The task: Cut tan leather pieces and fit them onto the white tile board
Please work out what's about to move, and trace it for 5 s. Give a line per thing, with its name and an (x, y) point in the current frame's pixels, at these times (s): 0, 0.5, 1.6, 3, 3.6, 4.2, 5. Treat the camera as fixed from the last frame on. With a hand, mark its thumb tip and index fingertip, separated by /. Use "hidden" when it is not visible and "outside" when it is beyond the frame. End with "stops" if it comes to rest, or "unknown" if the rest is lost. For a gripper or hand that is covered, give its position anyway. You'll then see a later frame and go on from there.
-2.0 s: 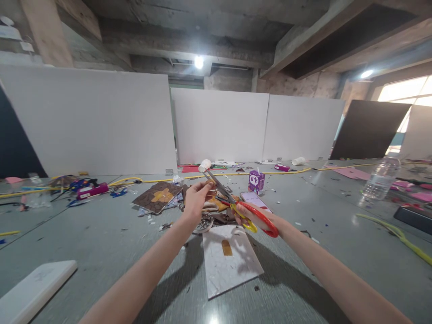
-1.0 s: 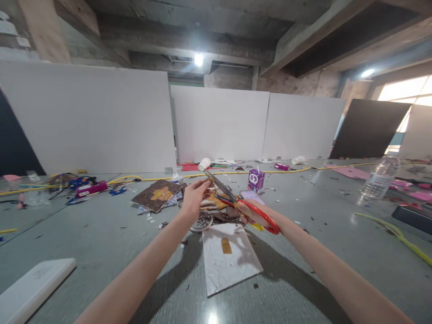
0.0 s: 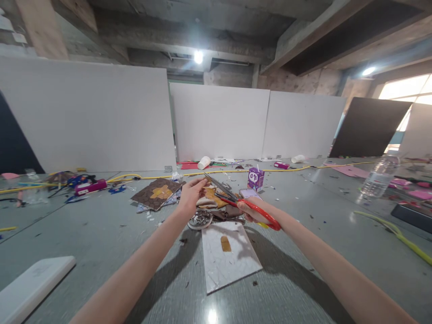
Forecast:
scissors with red and yellow handles: (240, 202) (244, 198) (245, 204) (248, 218) (254, 223) (258, 223) (258, 223)
white square tile board: (229, 254) (229, 254) (229, 254) (229, 254) (229, 254) (228, 258) (238, 277)
oblong tan leather piece: (225, 244) (225, 244) (225, 244) (225, 244) (225, 244) (224, 245) (236, 265)
small rounded tan leather piece: (206, 180) (213, 186) (225, 237) (212, 229) (212, 233) (213, 238) (215, 230)
left hand: (209, 179)/(208, 180) (217, 185)/(215, 184) (226, 235)/(228, 236) (211, 226)/(212, 230) (209, 235)/(213, 239) (209, 233)/(212, 234) (217, 227)/(215, 229)
right hand: (236, 202)/(247, 217) (238, 195)/(241, 212) (233, 206)/(247, 216) (242, 221)/(252, 220) (249, 225)/(250, 220) (229, 249)/(232, 244) (236, 236)/(225, 227)

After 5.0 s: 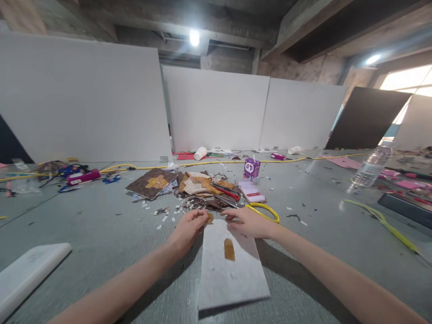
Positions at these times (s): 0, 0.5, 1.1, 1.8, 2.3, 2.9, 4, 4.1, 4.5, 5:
white square tile board: (230, 260) (232, 286) (235, 214) (221, 237) (222, 242) stops
oblong tan leather piece: (229, 249) (231, 270) (238, 211) (219, 232) stops
small rounded tan leather piece: (209, 218) (190, 208) (189, 203) (213, 228) (212, 230) hidden hidden hidden hidden hidden
left hand: (211, 215)/(209, 217) (196, 206)/(195, 206) (188, 202)/(188, 203) (210, 232)/(213, 236) (210, 234)/(212, 239) (208, 230)/(211, 233) stops
right hand: (229, 223)/(219, 215) (238, 302)/(203, 253) (242, 196)/(244, 200) (237, 233)/(246, 239) (222, 220)/(218, 225) (220, 223)/(217, 225) (224, 227)/(224, 227) (223, 228)/(224, 228) (223, 228)/(223, 227) (224, 222)/(223, 222)

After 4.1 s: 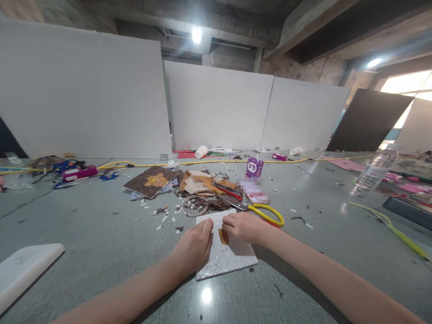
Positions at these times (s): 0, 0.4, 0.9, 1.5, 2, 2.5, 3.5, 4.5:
left hand: (211, 232)/(213, 236) (210, 232)/(213, 235) (210, 232)/(213, 234) (206, 217)/(209, 217) (208, 218)/(211, 220) (213, 224)/(218, 228) (213, 219)/(213, 211) (210, 225)/(218, 221)
right hand: (226, 230)/(227, 230) (226, 230)/(226, 229) (226, 223)/(225, 224) (222, 222)/(221, 226) (225, 219)/(222, 223) (218, 238)/(218, 227) (222, 216)/(223, 217) (222, 220)/(223, 222)

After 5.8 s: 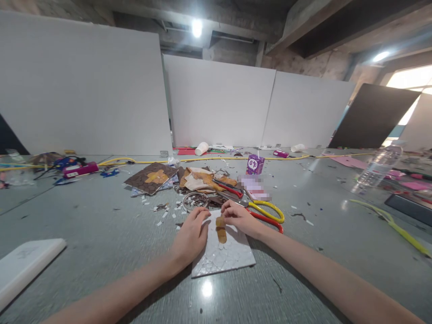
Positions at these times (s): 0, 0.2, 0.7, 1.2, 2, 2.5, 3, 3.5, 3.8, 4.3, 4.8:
left hand: (206, 223)/(214, 218) (207, 226)/(213, 218) (211, 228)/(218, 223) (212, 231)/(221, 224) (211, 228)/(217, 220) (209, 234)/(212, 223) (209, 233)/(211, 227) (209, 232)/(213, 228) (211, 233)/(221, 225) (218, 236)/(224, 225) (218, 236)/(224, 225)
right hand: (222, 220)/(225, 223) (223, 221)/(225, 226) (224, 222)/(225, 226) (224, 224)/(224, 226) (226, 215)/(227, 219) (220, 226)/(219, 224) (220, 223)/(218, 224) (221, 221)/(218, 224) (229, 214)/(222, 218) (234, 213)/(228, 221) (233, 216)/(226, 224)

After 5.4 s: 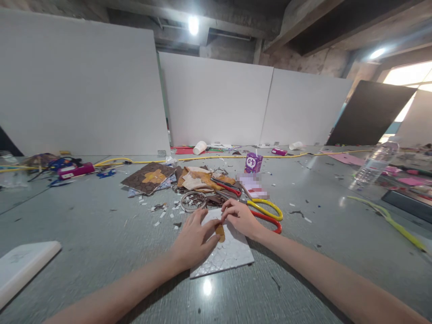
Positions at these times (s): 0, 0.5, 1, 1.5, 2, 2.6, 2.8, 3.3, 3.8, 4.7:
scissors with red and yellow handles: (252, 206) (252, 206) (252, 206) (252, 206) (252, 206) (252, 206) (252, 206) (252, 206) (249, 210) (231, 177)
white square tile board: (221, 242) (221, 242) (218, 227) (212, 222) (210, 218) (218, 223) (217, 230) (220, 235) (211, 216) (210, 206)
oblong tan leather piece: (221, 236) (221, 236) (219, 222) (216, 217) (215, 208) (217, 214) (215, 221) (219, 228) (210, 212) (211, 202)
small rounded tan leather piece: (219, 227) (218, 224) (216, 210) (211, 207) (209, 203) (212, 211) (210, 219) (210, 228) (201, 212) (204, 201)
left hand: (216, 235)/(222, 223) (215, 235)/(213, 217) (206, 217)/(194, 195) (207, 213)/(204, 204) (206, 216)/(205, 202) (206, 225)/(202, 195) (204, 219)/(201, 204) (213, 239)/(214, 220) (203, 220)/(200, 205) (207, 203)/(204, 192)
right hand: (230, 216)/(222, 223) (228, 216)/(220, 218) (226, 208)/(229, 190) (224, 204)/(223, 188) (218, 215)/(213, 201) (223, 215)/(215, 209) (221, 222)/(211, 215) (233, 207)/(226, 202) (253, 216)/(250, 207) (227, 177)/(233, 173)

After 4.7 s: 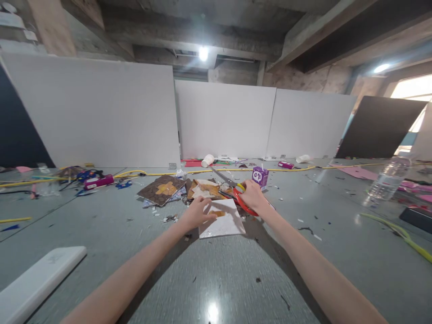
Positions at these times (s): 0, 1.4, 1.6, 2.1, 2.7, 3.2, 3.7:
scissors with red and yellow handles: (238, 191) (249, 205) (248, 206) stops
left hand: (216, 216)/(213, 205) (208, 209)/(211, 213) (208, 210)/(210, 213) (206, 209)/(209, 211) (209, 209)/(212, 211) (209, 209)/(212, 212) (206, 206)/(209, 207)
right hand: (235, 190)/(240, 187) (252, 215)/(254, 207) (249, 216)/(253, 208) (248, 219)/(250, 210) (249, 213)/(249, 208) (247, 219)/(249, 209) (248, 213)/(249, 208)

